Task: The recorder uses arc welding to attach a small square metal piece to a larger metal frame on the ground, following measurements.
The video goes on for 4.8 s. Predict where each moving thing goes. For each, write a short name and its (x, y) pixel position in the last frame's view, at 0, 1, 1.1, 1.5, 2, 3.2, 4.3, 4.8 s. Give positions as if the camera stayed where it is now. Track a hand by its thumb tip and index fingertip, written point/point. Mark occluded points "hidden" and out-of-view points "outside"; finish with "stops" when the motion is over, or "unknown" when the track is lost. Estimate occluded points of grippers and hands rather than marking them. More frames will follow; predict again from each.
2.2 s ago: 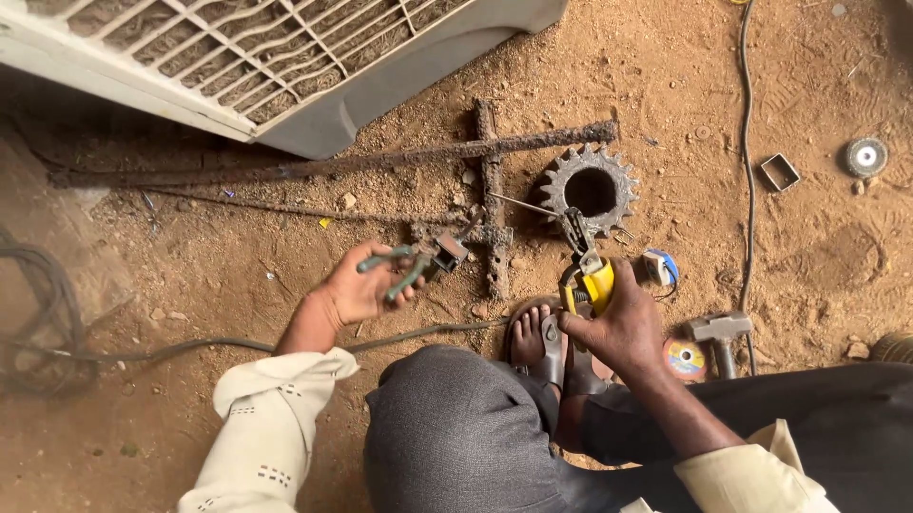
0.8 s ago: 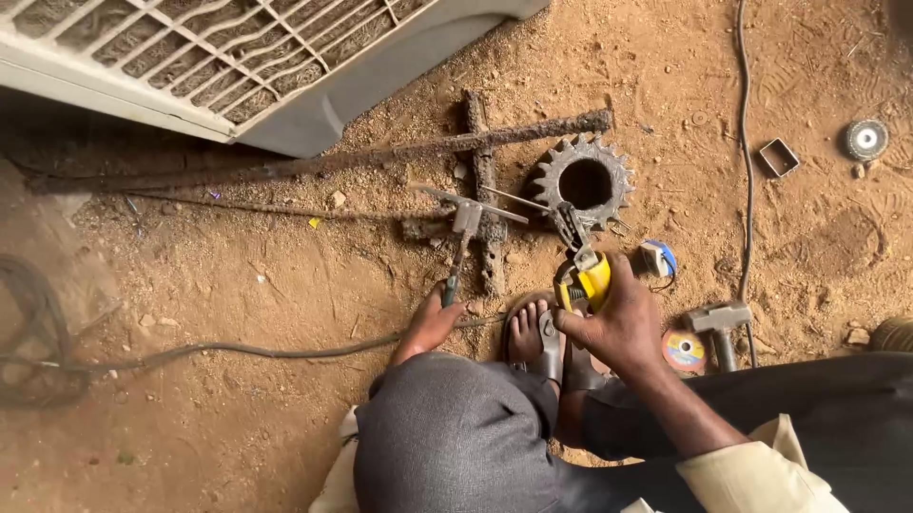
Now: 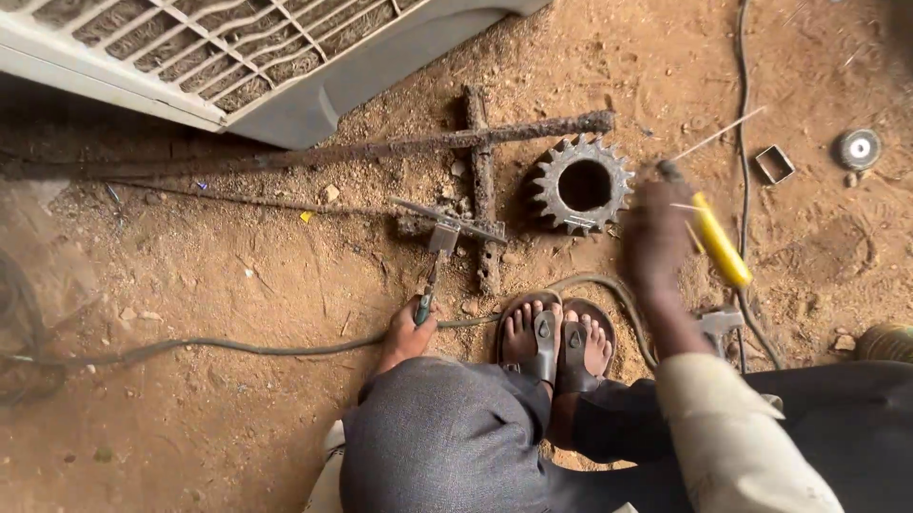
green-handled pliers: (429, 289) (428, 298) (427, 281) (410, 220) (400, 238) (425, 214) stops
flat metal plate with square tube pieces: (448, 227) (474, 214) (473, 209) stops
left hand: (431, 317)/(428, 315) (417, 331)/(416, 315) (400, 309)/(401, 270) (373, 223)/(399, 194) (380, 275)/(373, 231) (362, 218)/(380, 209) (382, 200)/(396, 188) (399, 199)/(417, 180)
right hand: (648, 205)/(648, 182) (515, 242)/(514, 231) (516, 241)/(513, 226) (515, 233)/(515, 221) stops

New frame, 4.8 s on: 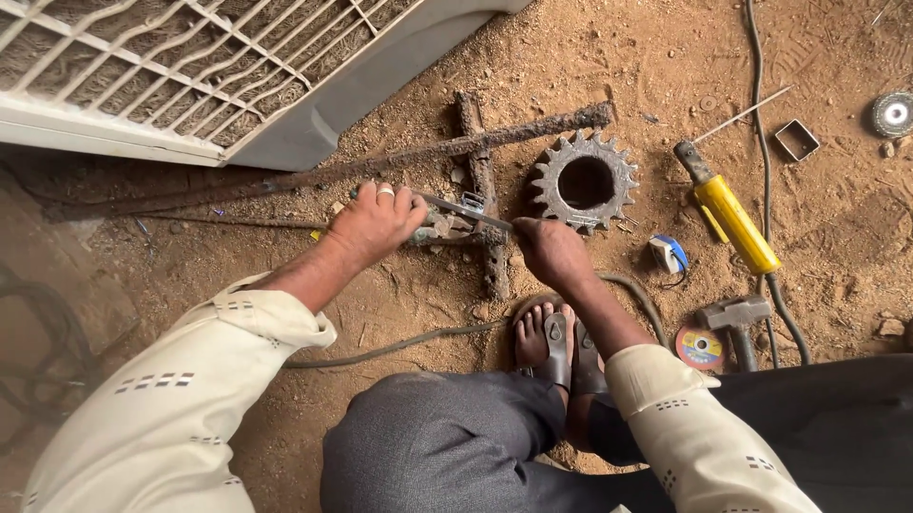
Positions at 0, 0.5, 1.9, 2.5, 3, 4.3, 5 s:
green-handled pliers: (428, 225) (416, 229) (384, 238) stops
yellow electrode holder with welding rod: (729, 217) (710, 197) (624, 312) (606, 307) (602, 307) (609, 299) (649, 291)
right hand: (515, 235)/(515, 228) (744, 125)/(741, 121) (577, 380)/(637, 311) (573, 364)/(614, 304) (564, 373)/(607, 294) (565, 364)/(609, 302) (588, 360)/(648, 292)

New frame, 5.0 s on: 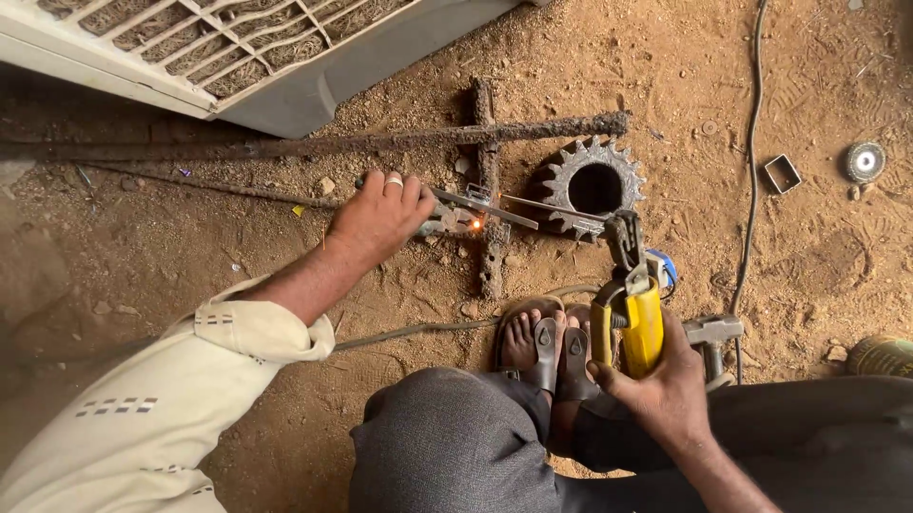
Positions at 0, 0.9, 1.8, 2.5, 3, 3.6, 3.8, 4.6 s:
green-handled pliers: (435, 221) (420, 229) (421, 329) stops
yellow electrode holder with welding rod: (636, 306) (642, 307) (697, 299) (598, 291) (567, 285) stops
flat metal plate with square tube pieces: (476, 205) (472, 198) (470, 198) (462, 191) stops
left hand: (399, 211)/(415, 185) (380, 251)/(398, 204) (427, 209)/(426, 190) (436, 235)/(428, 227) (426, 240)/(414, 221) stops
right hand: (587, 371)/(645, 308) (592, 367)/(646, 310) (652, 369)/(696, 300) (556, 347)/(595, 297) (538, 339)/(582, 284) (534, 334)/(573, 286) stops

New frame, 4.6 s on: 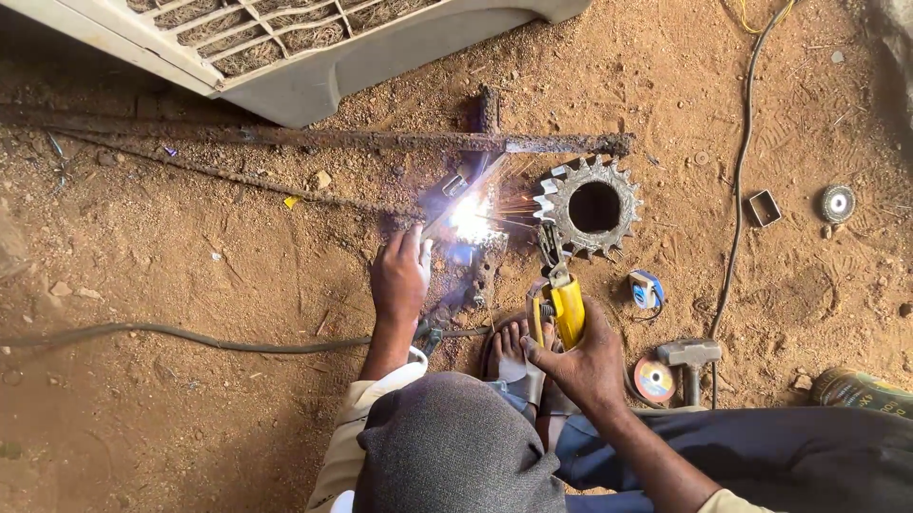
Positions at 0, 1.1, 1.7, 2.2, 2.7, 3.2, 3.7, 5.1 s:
yellow electrode holder with welding rod: (564, 296) (564, 295) (566, 293) (570, 291) (567, 293) (571, 292) (582, 288) (612, 288)
flat metal plate with square tube pieces: (462, 195) (462, 195) (464, 193) (464, 195) (465, 196) (463, 196) (463, 198) (481, 213)
left hand: (428, 241)/(416, 225) (428, 243)/(415, 225) (427, 242)/(416, 225) (432, 244)/(417, 226) (431, 244)/(417, 227) (428, 245)/(418, 233) (428, 240)/(417, 238) (450, 245)/(440, 260)
right hand: (529, 345)/(570, 297) (531, 340)/(567, 296) (527, 338)/(563, 300) (537, 334)/(566, 303) (526, 334)/(563, 299) (535, 328)/(571, 291) (540, 323)/(575, 293) (558, 321)/(599, 295)

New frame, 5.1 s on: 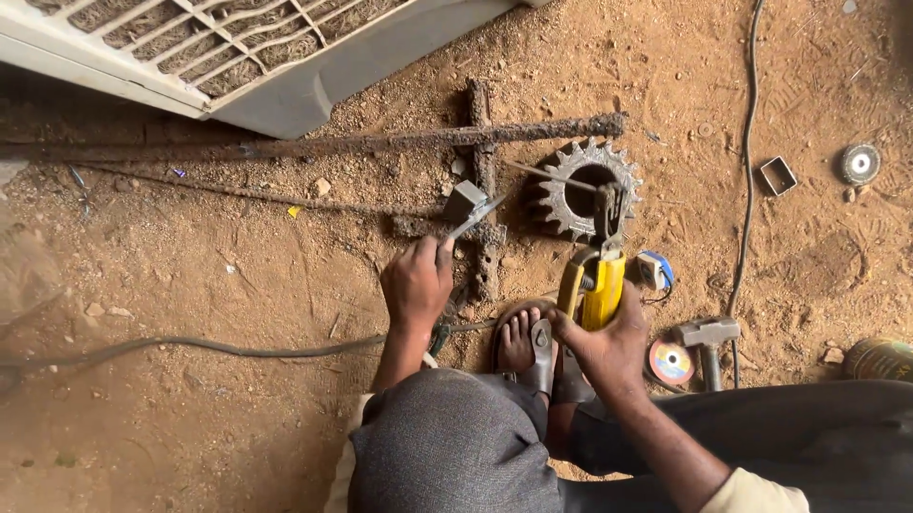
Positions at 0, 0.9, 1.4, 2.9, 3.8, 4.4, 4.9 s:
yellow electrode holder with welding rod: (603, 275) (559, 303) (561, 303) (566, 291) (578, 290) (575, 284) (560, 280)
flat metal plate with square tube pieces: (469, 211) (447, 205) stops
left hand: (443, 245)/(437, 260) (407, 232)/(407, 242) (409, 230)/(408, 242) (408, 232)/(408, 248) (408, 235)/(407, 253) (417, 238)/(414, 258) (421, 237)/(414, 259)
right hand: (550, 313)/(592, 284) (521, 355)/(564, 301) (520, 355)/(564, 306) (526, 339)/(565, 311) (532, 334)/(573, 299) (530, 329)/(564, 298) (518, 331)/(552, 294)

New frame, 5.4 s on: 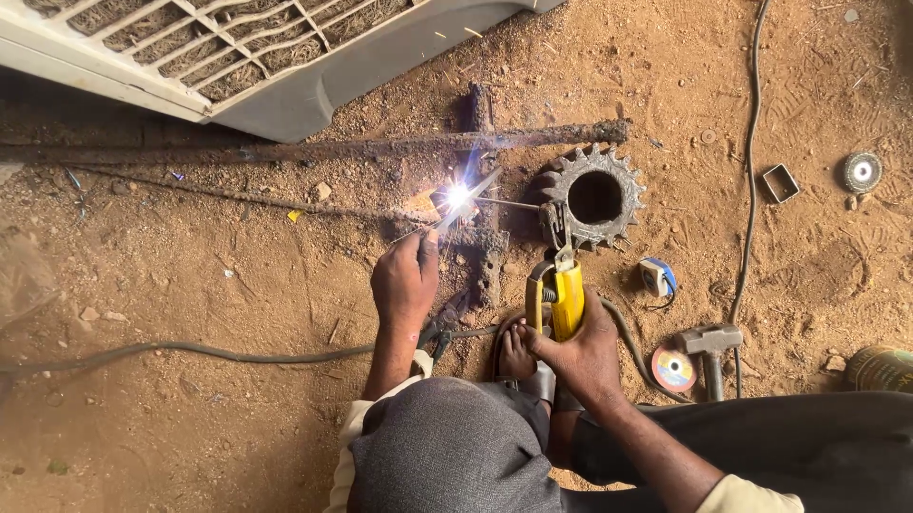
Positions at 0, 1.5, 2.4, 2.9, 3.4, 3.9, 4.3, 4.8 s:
right hand: (522, 333)/(556, 299) (522, 321)/(562, 286) (532, 325)/(568, 277) (522, 324)/(566, 283) (544, 312)/(563, 286) (538, 323)/(569, 279) (523, 325)/(564, 279) (524, 326)/(568, 279)

